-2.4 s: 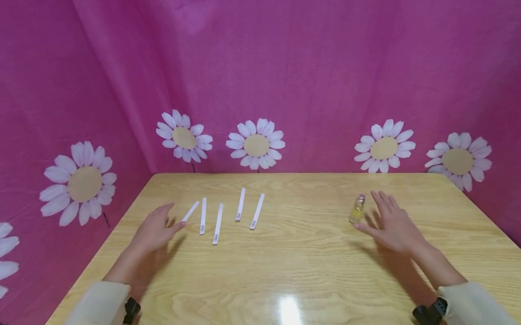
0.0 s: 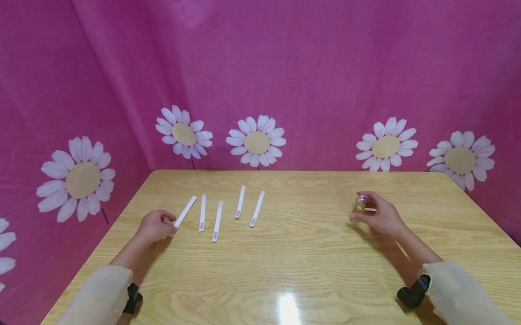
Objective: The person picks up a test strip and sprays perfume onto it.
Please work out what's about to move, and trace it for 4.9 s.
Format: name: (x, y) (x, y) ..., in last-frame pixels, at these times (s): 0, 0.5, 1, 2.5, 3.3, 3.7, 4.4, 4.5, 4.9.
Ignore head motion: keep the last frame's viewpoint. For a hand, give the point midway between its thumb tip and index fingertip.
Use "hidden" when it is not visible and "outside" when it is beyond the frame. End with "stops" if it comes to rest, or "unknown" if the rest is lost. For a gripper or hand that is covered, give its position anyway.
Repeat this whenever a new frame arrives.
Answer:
small glass perfume bottle: (360, 205) (360, 206) (359, 206) (340, 200) (321, 201) (312, 201) stops
white paper test strip: (184, 214) (182, 215) (185, 214) (235, 208) (250, 208) (259, 207) stops
left hand: (182, 223) (182, 224) (184, 223) (234, 216) (247, 217) (254, 217) stops
right hand: (353, 203) (353, 203) (353, 204) (335, 195) (312, 196) (304, 197) (296, 196) stops

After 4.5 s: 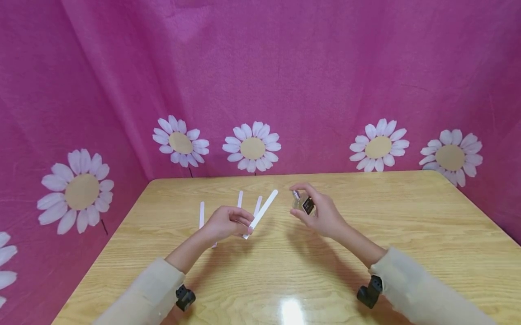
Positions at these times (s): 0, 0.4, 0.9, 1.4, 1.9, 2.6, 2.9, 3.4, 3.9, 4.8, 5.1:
small glass perfume bottle: (303, 203) (305, 205) (304, 207) (311, 209) (334, 210) (345, 209) (345, 210) (345, 211) (346, 212) (341, 213) (338, 213)
white paper test strip: (261, 213) (261, 212) (261, 212) (246, 213) (210, 211) (186, 222) (184, 222) (189, 211) stops
left hand: (256, 223) (255, 223) (254, 223) (241, 222) (212, 222) (188, 230) (185, 230) (207, 224) stops
right hand: (292, 199) (295, 201) (295, 202) (302, 203) (325, 205) (337, 204) (337, 205) (336, 205) (337, 207) (333, 208) (331, 208)

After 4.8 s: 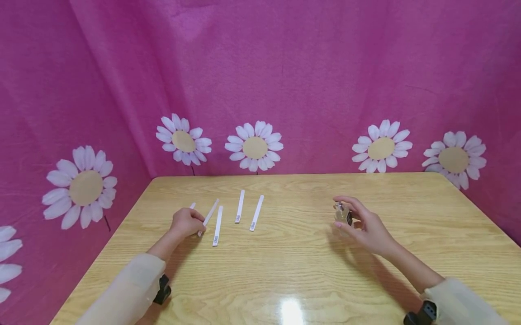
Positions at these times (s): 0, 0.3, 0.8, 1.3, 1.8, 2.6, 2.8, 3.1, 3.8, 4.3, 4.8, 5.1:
small glass perfume bottle: (343, 214) (340, 213) (332, 211) (325, 210) (319, 209) (312, 206) (308, 205) (307, 207) (311, 207) (321, 210) (331, 208) (335, 210)
white paper test strip: (208, 217) (211, 215) (218, 212) (228, 212) (241, 212) (258, 214) (258, 215) (260, 215) (260, 214) (241, 216) (222, 216) (214, 216)
left hand: (210, 224) (211, 222) (217, 220) (228, 220) (240, 219) (254, 221) (255, 222) (256, 222) (256, 222) (239, 224) (222, 224) (216, 223)
right hand: (335, 209) (332, 208) (325, 206) (317, 205) (312, 205) (303, 201) (299, 201) (298, 202) (301, 202) (311, 204) (322, 203) (326, 205)

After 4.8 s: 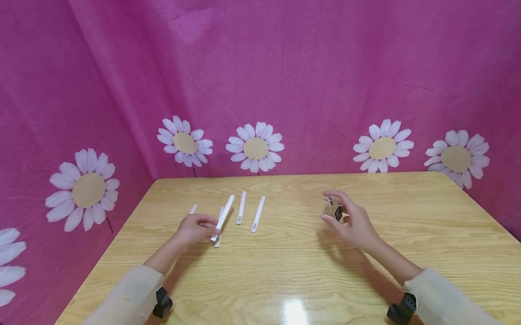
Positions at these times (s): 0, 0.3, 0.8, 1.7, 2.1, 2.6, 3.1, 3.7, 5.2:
small glass perfume bottle: (332, 209) (337, 211) (337, 213) (339, 215) (340, 215) (342, 215) (348, 210) (353, 210) (302, 208)
white paper test strip: (223, 218) (216, 217) (211, 213) (205, 210) stops
white paper test strip: (219, 227) (219, 227) (219, 227) (219, 227) (219, 227) (219, 226) (223, 230) (224, 228) (258, 218)
left hand: (224, 225) (218, 224) (215, 220) (214, 220) (225, 231) (222, 235) (222, 235) (225, 232) (255, 224)
right hand: (323, 203) (327, 205) (328, 208) (329, 210) (331, 210) (333, 210) (339, 204) (343, 205) (293, 204)

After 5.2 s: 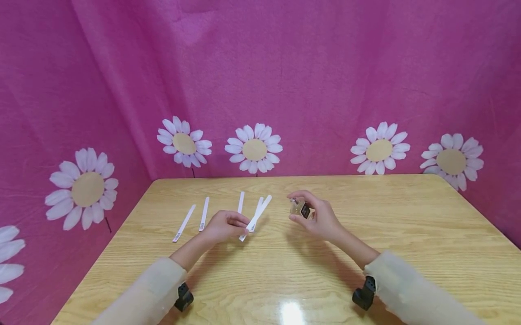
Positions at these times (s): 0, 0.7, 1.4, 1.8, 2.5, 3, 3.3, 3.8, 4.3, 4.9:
small glass perfume bottle: (300, 209) (305, 212) (317, 213) (320, 216) (334, 222) (344, 223) (347, 223) (351, 223) stops
white paper test strip: (256, 217) (252, 217) (229, 214) (221, 220) (211, 225) (215, 213) stops
left hand: (253, 224) (249, 224) (230, 222) (224, 226) (215, 228) (227, 219) (237, 215) (244, 211) (242, 213) (240, 217)
right hand: (291, 205) (296, 208) (308, 208) (312, 211) (323, 216) (332, 216) (336, 217) (340, 217) stops

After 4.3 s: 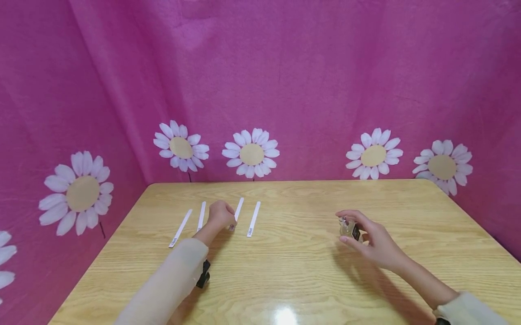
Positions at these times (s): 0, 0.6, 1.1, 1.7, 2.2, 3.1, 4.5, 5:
small glass perfume bottle: (349, 229) (349, 230) (347, 232) (334, 231) (320, 225) (307, 216) (312, 217) (319, 221)
white paper test strip: (237, 214) (236, 215) (236, 222) (238, 223) (244, 222) (258, 225) (251, 227) (240, 221)
left hand: (239, 218) (237, 221) (235, 227) (239, 228) (246, 228) (258, 229) (253, 231) (244, 225)
right hand: (339, 223) (339, 223) (337, 225) (325, 225) (310, 220) (298, 212) (302, 212) (308, 215)

